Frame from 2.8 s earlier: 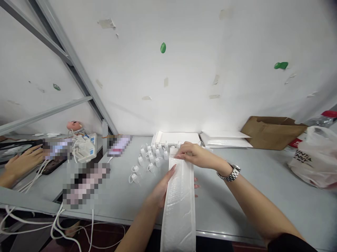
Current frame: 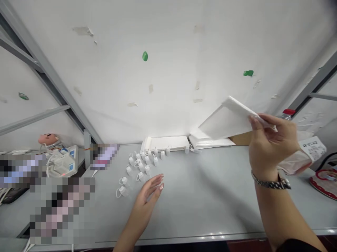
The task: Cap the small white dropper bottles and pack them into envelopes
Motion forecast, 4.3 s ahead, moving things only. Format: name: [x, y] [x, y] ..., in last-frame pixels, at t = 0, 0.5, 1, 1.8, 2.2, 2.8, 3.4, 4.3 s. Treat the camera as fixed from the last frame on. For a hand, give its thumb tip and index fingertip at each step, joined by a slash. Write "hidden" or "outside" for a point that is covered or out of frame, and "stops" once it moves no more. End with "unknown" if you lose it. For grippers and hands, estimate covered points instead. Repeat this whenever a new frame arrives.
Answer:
white bubble envelope: [232, 120] [213, 133] stops
white bubble envelope: [166, 143] [166, 143] [166, 143] [164, 140] [154, 134] [167, 203] [167, 196] [166, 203]
left hand: [162, 184]/[162, 175] [158, 189]/[159, 182] [154, 191]/[157, 185] [156, 193]/[160, 187] [155, 192]/[153, 175] [162, 180]/[163, 178] [174, 184]/[170, 183] [159, 178]/[163, 183]
right hand: [252, 121]/[258, 114] [194, 135]/[193, 135] [174, 144]/[172, 140] [175, 143]/[173, 138] [177, 149]/[172, 146] [187, 144]/[188, 141] [176, 154]/[173, 156] [168, 150]/[167, 150]

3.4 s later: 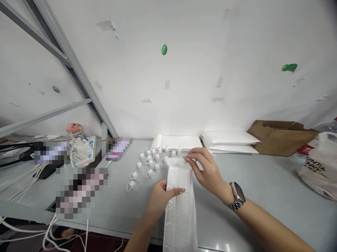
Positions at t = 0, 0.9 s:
left hand: [184, 188]/[180, 186] [169, 179]/[172, 184]
right hand: [190, 158]/[186, 159] [180, 151]/[178, 151]

